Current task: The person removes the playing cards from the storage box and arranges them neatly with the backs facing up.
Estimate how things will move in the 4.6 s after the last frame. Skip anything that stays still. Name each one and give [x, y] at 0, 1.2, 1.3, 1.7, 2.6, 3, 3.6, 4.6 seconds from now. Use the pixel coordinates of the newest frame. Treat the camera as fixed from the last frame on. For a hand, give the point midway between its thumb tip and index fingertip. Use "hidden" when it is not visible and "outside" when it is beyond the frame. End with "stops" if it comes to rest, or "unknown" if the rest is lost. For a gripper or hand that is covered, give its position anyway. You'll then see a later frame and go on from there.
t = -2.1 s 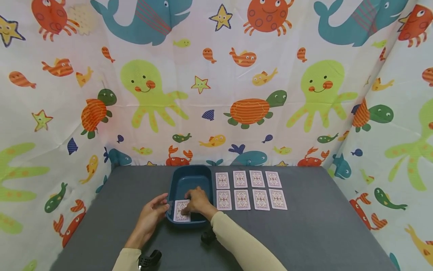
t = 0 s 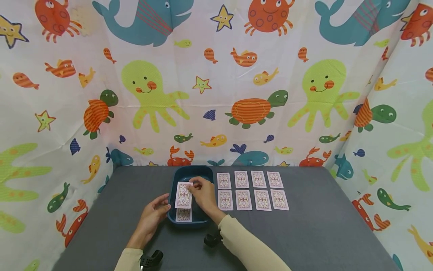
pink-backed playing card: [184, 195] [198, 202] [199, 203] [205, 211] [222, 224] [225, 224] stops
right hand: [191, 183] [209, 189] [210, 190] [216, 197] [231, 210] [231, 213] [231, 212] [231, 209]

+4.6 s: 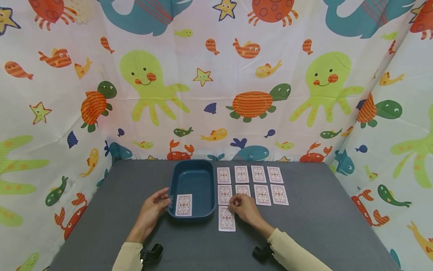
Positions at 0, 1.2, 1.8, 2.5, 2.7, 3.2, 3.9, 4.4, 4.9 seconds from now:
right hand: [231, 204] [227, 191] [218, 186] [198, 181] [193, 180] [187, 186] [188, 191] [189, 196] [190, 200]

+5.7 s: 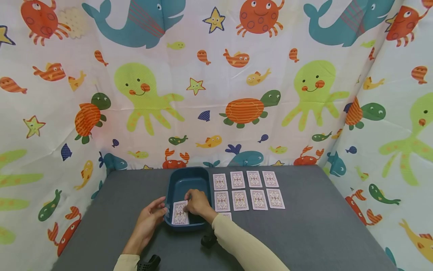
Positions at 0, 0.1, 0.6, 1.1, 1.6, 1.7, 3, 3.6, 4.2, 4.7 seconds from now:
pink-backed playing card: [180, 212] [180, 212] [180, 208] [180, 199] [182, 197] [183, 198] [211, 204] [225, 213] [238, 217] [243, 220]
right hand: [187, 203] [187, 202] [187, 197] [188, 187] [190, 185] [191, 186] [219, 191] [231, 200] [243, 203] [247, 207]

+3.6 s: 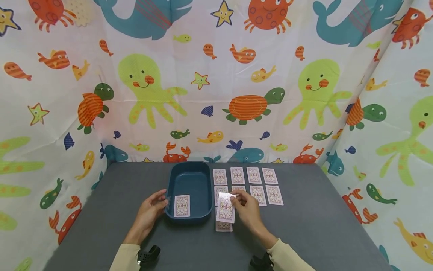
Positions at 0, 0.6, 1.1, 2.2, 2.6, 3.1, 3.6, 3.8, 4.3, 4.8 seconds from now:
pink-backed playing card: [226, 208] [239, 211] [244, 215] stops
right hand: [232, 195] [244, 199] [247, 202] [246, 207] [246, 206] [249, 200] [244, 193] [240, 191] [228, 189] [218, 187]

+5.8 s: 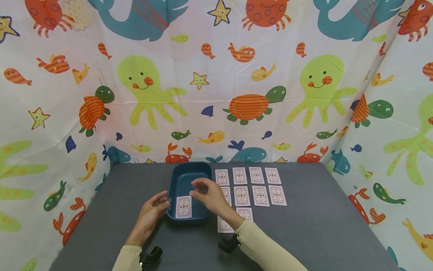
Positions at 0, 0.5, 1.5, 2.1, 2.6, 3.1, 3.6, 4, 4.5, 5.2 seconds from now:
pink-backed playing card: [183, 207] [183, 207] [183, 207] [183, 207] [183, 207] [184, 207] [184, 199] [185, 201] [185, 201] [183, 193]
right hand: [193, 187] [186, 187] [185, 195] [186, 198] [187, 203] [188, 203] [188, 194] [188, 194] [189, 192] [189, 184]

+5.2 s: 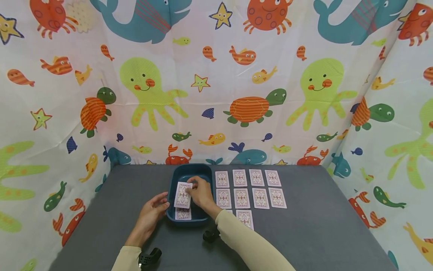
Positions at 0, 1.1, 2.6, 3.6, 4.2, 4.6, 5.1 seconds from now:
pink-backed playing card: [183, 195] [185, 192] [214, 199] [235, 207] [244, 215] [254, 219] [261, 219]
right hand: [189, 185] [191, 181] [220, 186] [239, 194] [247, 201] [257, 205] [264, 205]

